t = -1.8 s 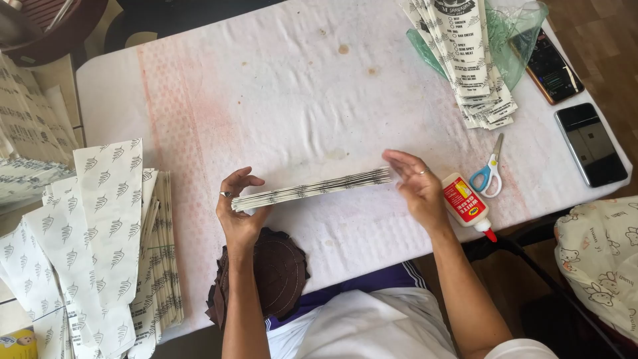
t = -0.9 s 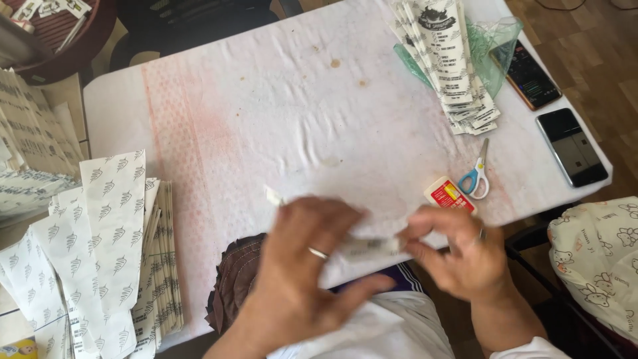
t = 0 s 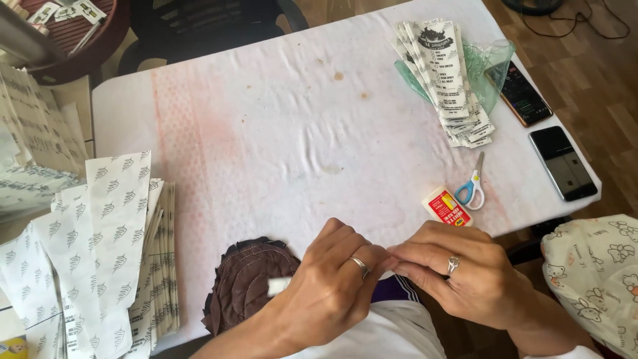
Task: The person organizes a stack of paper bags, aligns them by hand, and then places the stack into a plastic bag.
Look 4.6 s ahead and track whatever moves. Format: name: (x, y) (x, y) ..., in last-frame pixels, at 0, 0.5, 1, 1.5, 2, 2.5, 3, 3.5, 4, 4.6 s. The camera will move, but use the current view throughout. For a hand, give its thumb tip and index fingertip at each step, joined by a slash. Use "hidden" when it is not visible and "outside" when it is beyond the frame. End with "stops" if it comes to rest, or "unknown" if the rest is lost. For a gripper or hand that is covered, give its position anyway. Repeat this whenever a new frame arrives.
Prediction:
thin stack of printed paper bags: (384, 273) (378, 295) (341, 265) (485, 26) (442, 69) hidden hidden hidden hidden hidden
thick stack of printed paper bags: (446, 82) (446, 82) (446, 82) (446, 82) (446, 82) (441, 76) (435, 78) (370, 84) (289, 192) (287, 180)
left hand: (392, 260)/(384, 262) (378, 275)/(389, 267) (352, 250)/(341, 259) (316, 202)/(313, 199) (297, 207)/(296, 208) (305, 211)/(305, 213) (313, 212)/(312, 213) (283, 196)/(264, 180) (258, 206)/(224, 167) (278, 205)/(241, 165)
right hand: (391, 264)/(391, 250) (401, 273)/(399, 265) (429, 230)/(410, 212) (586, 7)/(590, 6) (472, 102)/(470, 100) (434, 99)/(465, 111) (428, 105)/(480, 82) (392, 133)/(408, 95) (341, 224)/(326, 162) (337, 210)/(330, 147)

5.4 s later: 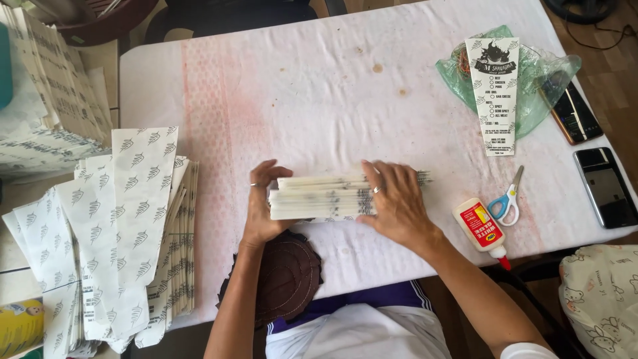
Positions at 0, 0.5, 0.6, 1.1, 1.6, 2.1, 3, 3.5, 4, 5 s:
thick stack of printed paper bags: (334, 196) (345, 196) (317, 196) (360, 197) (394, 155) (402, 167) (379, 187) (376, 178) (375, 160) (367, 174)
single printed paper bag: hidden hidden hidden hidden hidden hidden hidden (439, 158) (387, 205) hidden
left hand: (306, 213)/(275, 162) (354, 250)/(337, 175) (362, 233)/(381, 172) (330, 205)/(343, 186) (379, 209)/(355, 149) (383, 209)/(365, 169) (378, 226)/(339, 176) (369, 221)/(334, 170) (342, 246)/(336, 161) (369, 212)/(334, 158)
right hand: (362, 217)/(361, 162) (364, 213)/(360, 184) (366, 211)/(360, 180) (383, 218)/(421, 136) (370, 223)/(396, 156) (376, 214)/(382, 175) (401, 205)/(395, 202) (423, 187)/(434, 190) (398, 217)/(407, 216) (345, 225)/(352, 181)

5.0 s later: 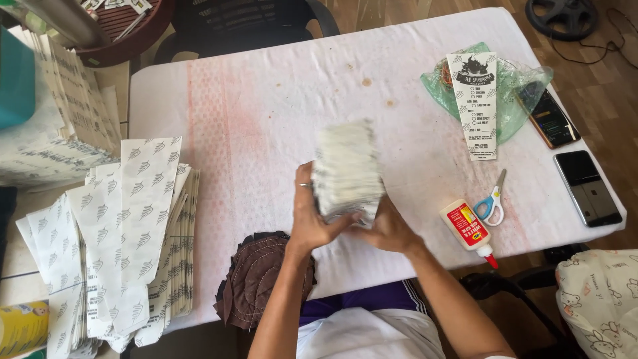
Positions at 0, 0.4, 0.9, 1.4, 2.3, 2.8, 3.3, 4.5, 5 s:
thick stack of printed paper bags: (349, 172) (346, 172) (353, 186) (353, 196) (351, 184) (349, 178) (343, 178) (352, 176) (355, 195)
single printed paper bag: (477, 105) (477, 104) (480, 97) (370, 141) hidden hidden hidden hidden hidden
left hand: (356, 212)/(323, 162) (352, 216)/(326, 174) (348, 214)/(339, 187) (341, 216)/(333, 189) (347, 222)/(320, 162) (347, 222)/(306, 158) (347, 222)/(307, 160) (351, 213)/(322, 158) (351, 202)/(340, 192)
right hand: (336, 227)/(342, 185) (473, 141)/(500, 144) (493, 94)/(491, 80) (367, 142)/(338, 115) (353, 235)/(359, 207) (358, 263)/(406, 151) (327, 270)/(342, 191) (348, 215)/(367, 144) (355, 196)/(360, 179)

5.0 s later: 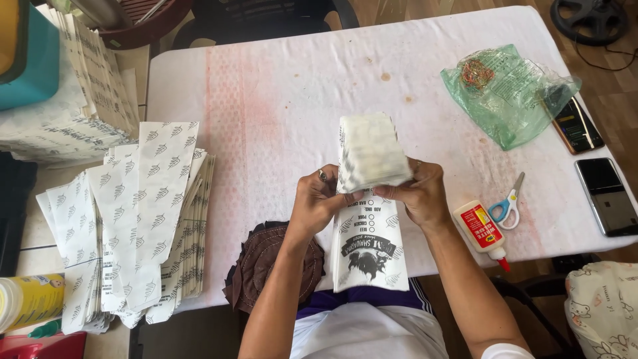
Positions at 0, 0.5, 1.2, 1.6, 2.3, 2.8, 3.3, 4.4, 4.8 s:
thick stack of printed paper bags: (371, 189) (364, 210) (357, 192) (359, 193) (360, 190) (361, 190) (364, 189) (357, 169) (368, 157)
left hand: (366, 197)/(356, 186) (356, 215)/(345, 210) (357, 204)/(355, 202) (358, 204)/(354, 197) (361, 201)/(355, 189) (359, 203)/(353, 191) (354, 199)/(358, 203) (366, 185)/(353, 171) (358, 198)/(340, 167)
right hand: (370, 191)/(377, 175) (360, 211)/(369, 201) (363, 216)/(363, 194) (366, 213)/(363, 191) (370, 210)/(364, 189) (369, 207)/(362, 186) (362, 207)/(369, 185) (380, 186)/(385, 156) (360, 210)/(373, 164)

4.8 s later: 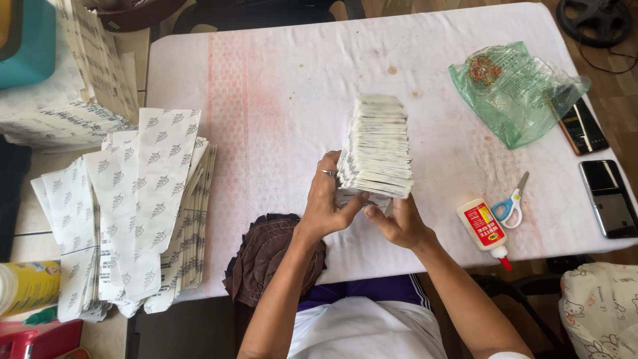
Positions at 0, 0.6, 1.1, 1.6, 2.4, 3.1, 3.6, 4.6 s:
thick stack of printed paper bags: (377, 152) (375, 147) (365, 150) (374, 180) (365, 185) (347, 196) (320, 201) (351, 170)
left hand: (365, 193)/(349, 160) (373, 186)/(353, 165) (378, 187)/(357, 170) (325, 200)/(302, 150) (321, 211)/(328, 176) (310, 204)/(308, 180) (328, 200)/(306, 149) (345, 195)/(313, 201)
right hand: (366, 205)/(381, 159) (379, 181)/(381, 144) (368, 195)/(373, 162) (393, 183)/(397, 177) (371, 218)/(368, 154) (372, 198)/(375, 184) (361, 198)/(364, 172) (358, 191)/(368, 161)

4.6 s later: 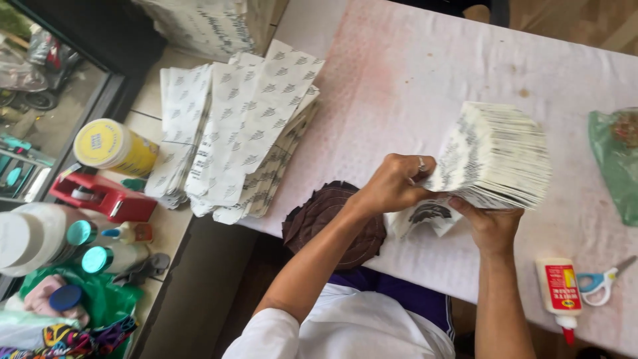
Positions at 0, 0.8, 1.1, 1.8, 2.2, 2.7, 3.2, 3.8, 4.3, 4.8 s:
thick stack of printed paper bags: (478, 168) (470, 180) (471, 177) (490, 196) (510, 187) (493, 175) (482, 176) (419, 194) stops
colorful patterned cloth: (70, 341) (70, 341) (70, 341) (70, 341) (70, 341) (70, 341) (70, 341) (70, 341) (70, 341) outside
clear plastic bag: (28, 321) (28, 321) (28, 321) (28, 321) (28, 321) (28, 321) (28, 321) (28, 321) (28, 321) outside
left hand: (447, 191)/(413, 185) (435, 212)/(427, 203) (454, 229)/(437, 221) (409, 186)/(438, 158) (414, 188)/(436, 156) (448, 192)/(462, 145) (452, 183)/(466, 155) (397, 186)/(401, 127) (163, 250)/(157, 233) outside
right hand: (452, 194)/(478, 169) (458, 198)/(463, 191) (464, 190)/(460, 173) (476, 193)/(477, 179) (428, 182)/(457, 149) (459, 200)/(502, 168) (466, 203)/(486, 169) (453, 191)/(488, 158) (199, 228)/(176, 191) (41, 315)/outside

